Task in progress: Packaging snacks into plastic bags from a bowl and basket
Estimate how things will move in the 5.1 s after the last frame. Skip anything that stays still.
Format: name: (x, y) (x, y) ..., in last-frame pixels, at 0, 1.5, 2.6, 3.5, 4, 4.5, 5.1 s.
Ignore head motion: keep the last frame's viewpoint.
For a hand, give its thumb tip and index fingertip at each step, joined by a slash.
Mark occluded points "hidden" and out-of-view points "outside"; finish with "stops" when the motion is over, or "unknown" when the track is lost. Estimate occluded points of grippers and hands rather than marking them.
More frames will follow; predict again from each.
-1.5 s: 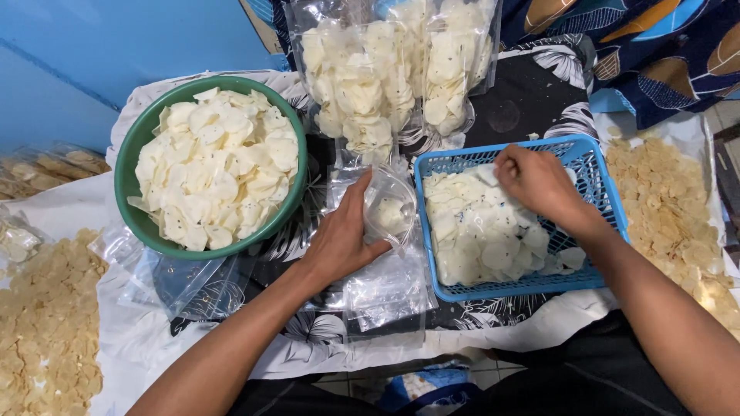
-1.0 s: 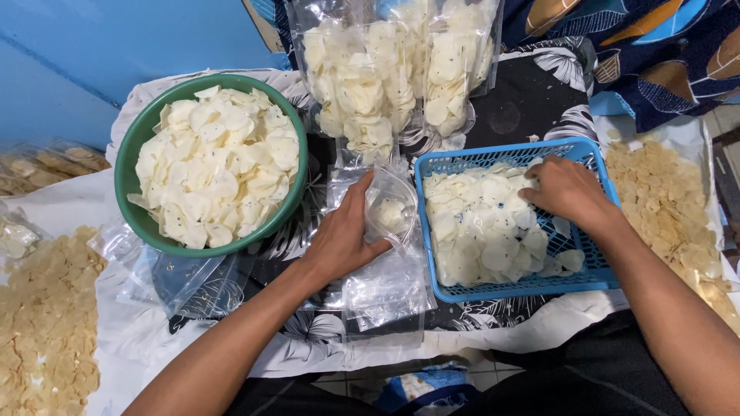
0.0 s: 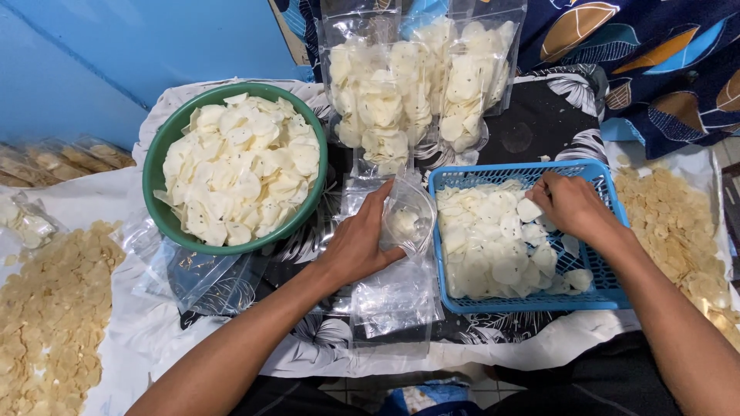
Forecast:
pinch of white chips: (528, 209) (516, 202) (512, 206) (510, 203) (510, 204) (502, 175) (440, 203)
right hand: (532, 195)/(547, 203) (520, 216)/(518, 206) (515, 216)/(514, 209) (511, 215)/(512, 210) (510, 212)/(513, 210) (494, 196)/(500, 185) (437, 231)/(438, 227)

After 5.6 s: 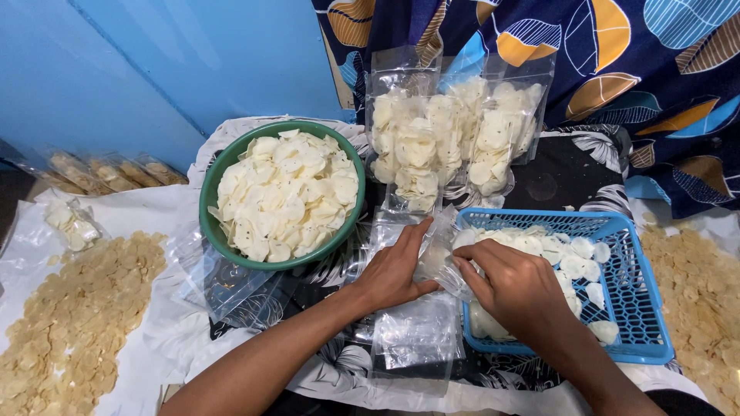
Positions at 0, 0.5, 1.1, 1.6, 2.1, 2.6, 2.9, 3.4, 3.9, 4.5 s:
pinch of white chips: hidden hidden hidden hidden hidden (500, 254) (505, 216) (473, 229) (469, 249) hidden
right hand: (463, 265)/(463, 261) (464, 264)/(470, 235) (507, 236)/(505, 226) (501, 274)/(497, 256) (505, 272)/(501, 270) (503, 261)/(501, 253) (514, 223)/(517, 212) (477, 240)/(471, 233) (467, 246)/(466, 238) (524, 250)/(524, 234)

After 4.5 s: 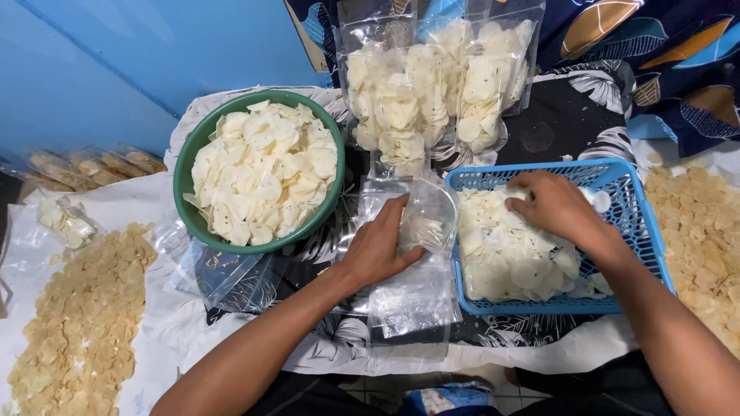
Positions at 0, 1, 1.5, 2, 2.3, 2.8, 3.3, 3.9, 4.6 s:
pinch of white chips: hidden hidden (500, 200) (495, 197) (470, 199) (450, 211) hidden hidden hidden
right hand: (513, 205)/(513, 188) (495, 224)/(492, 214) (507, 205)/(508, 201) (511, 198)/(511, 197) (487, 202)/(495, 194) (462, 226)/(470, 215) (452, 214)/(453, 198) (546, 201)/(553, 193) (504, 212)/(494, 198)

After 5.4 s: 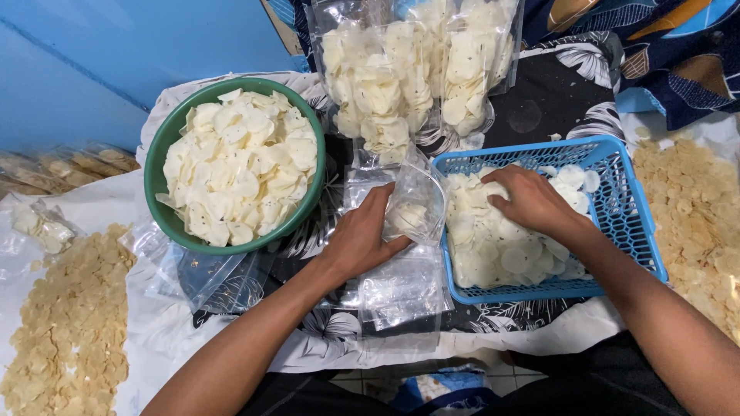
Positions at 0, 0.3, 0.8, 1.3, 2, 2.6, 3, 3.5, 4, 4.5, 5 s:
clear plastic bag with a few chips: (413, 210) (413, 210) (417, 211) (414, 212) (413, 201) (415, 206) (418, 208) (421, 212) (421, 213) (398, 203) (418, 207)
pinch of white chips: hidden (497, 195) (501, 153) (437, 197) hidden hidden hidden hidden hidden hidden hidden
pinch of white chips: hidden hidden hidden hidden hidden hidden (493, 170) (474, 175) (449, 193) hidden hidden
right hand: (494, 201)/(488, 186) (495, 202)/(492, 193) (498, 162)/(495, 147) (438, 191)/(433, 170) (506, 182)/(500, 170) (499, 185)/(491, 180) (507, 176)/(501, 172) (491, 178)/(489, 166) (455, 197)/(450, 174) (525, 162)/(525, 148) (566, 199)/(565, 173)

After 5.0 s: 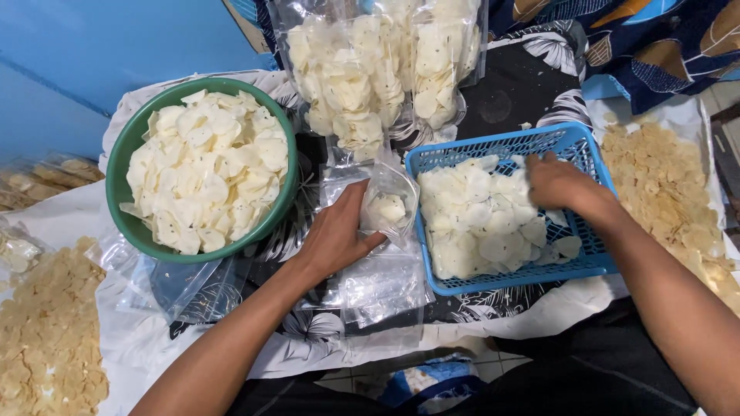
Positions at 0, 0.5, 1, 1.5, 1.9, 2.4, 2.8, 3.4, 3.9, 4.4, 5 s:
pinch of white chips: hidden hidden hidden (435, 157) (413, 190) hidden hidden hidden hidden hidden hidden
left hand: (378, 230)/(370, 183) (391, 240)/(371, 178) (387, 238)/(372, 184) (383, 242)/(369, 187) (386, 246)/(371, 185) (387, 241)/(366, 179) (378, 235)/(365, 188) (389, 233)/(373, 190) (382, 239)/(367, 184) stops
right hand: (534, 189)/(532, 164) (482, 183)/(464, 174) (450, 187)/(448, 183) (447, 168)/(452, 149) (415, 207)/(422, 187) (459, 171)/(455, 151) (480, 209)/(459, 198) outside/(267, 387) (452, 180)/(445, 165) (444, 208)/(439, 193) (448, 225)/(439, 211)

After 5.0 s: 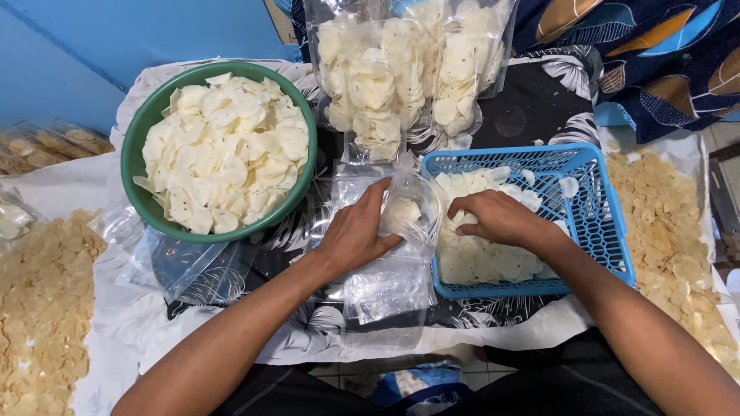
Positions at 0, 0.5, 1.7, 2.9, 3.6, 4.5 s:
pinch of white chips: (461, 220) (485, 180) hidden hidden hidden hidden
pinch of white chips: hidden hidden hidden (486, 169) (441, 190) hidden
left hand: (394, 236)/(390, 183) (397, 235)/(392, 182) (411, 230)/(387, 168) (394, 232)/(390, 184) (402, 232)/(393, 182) (411, 236)/(382, 160)
right hand: (463, 231)/(454, 216) (488, 175)/(483, 163) (517, 160)/(504, 141) (494, 170)/(491, 162) (453, 184)/(447, 170) (525, 200)/(533, 171)

